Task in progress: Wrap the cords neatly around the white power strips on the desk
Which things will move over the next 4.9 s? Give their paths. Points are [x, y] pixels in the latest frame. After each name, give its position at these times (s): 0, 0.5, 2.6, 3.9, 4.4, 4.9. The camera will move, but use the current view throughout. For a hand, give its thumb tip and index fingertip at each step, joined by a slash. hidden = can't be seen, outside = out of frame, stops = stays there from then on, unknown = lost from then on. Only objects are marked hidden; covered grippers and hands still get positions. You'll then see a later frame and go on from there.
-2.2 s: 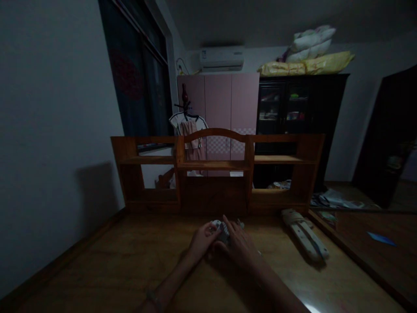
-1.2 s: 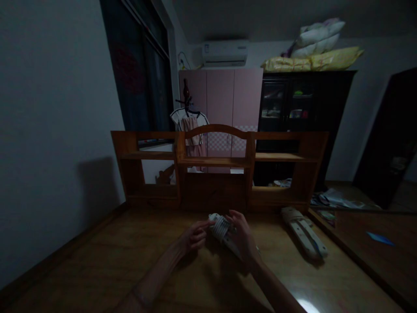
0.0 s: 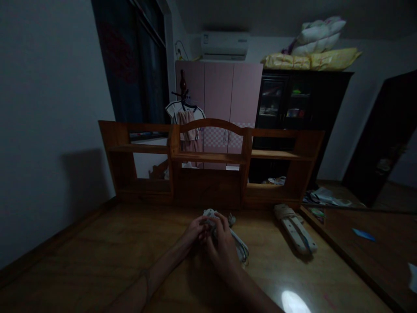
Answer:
white power strip with blue sockets: [231, 237] [229, 238] [224, 239] hidden hidden [77, 254]
cream-white power strip: [295, 230] [295, 230] [295, 230] [297, 230] [224, 224] [150, 218]
right hand: [212, 236]/[209, 219] [206, 242]/[200, 234] [243, 272]/[229, 246] [290, 231]/[291, 227] unknown

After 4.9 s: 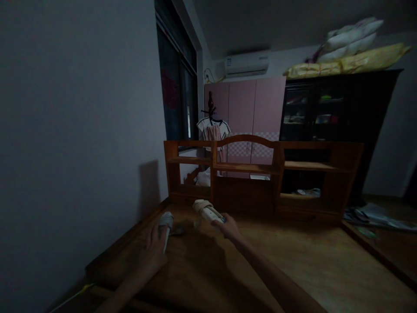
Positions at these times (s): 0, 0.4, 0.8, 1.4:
white power strip with blue sockets: [164, 233] [156, 232] [154, 226] [164, 227]
cream-white power strip: [210, 213] [197, 217] [194, 218] [197, 219]
left hand: [162, 247]/[166, 225] [156, 243]/[154, 226] [152, 228]/[155, 224] [162, 226]/[160, 222]
right hand: [217, 224]/[221, 219] [196, 224]/[203, 217] [192, 229]/[200, 215] [217, 227]/[216, 218]

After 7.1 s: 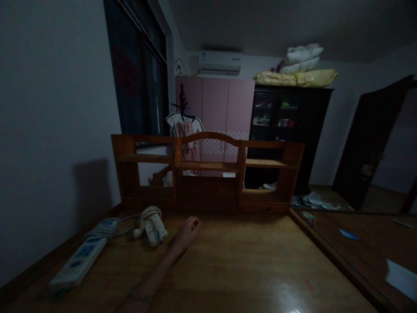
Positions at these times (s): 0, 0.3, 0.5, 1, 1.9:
left hand: [200, 222]/[201, 225] [199, 221]/[200, 224] [198, 218]/[199, 221] [201, 220]/[202, 223] [220, 229]/[223, 227]

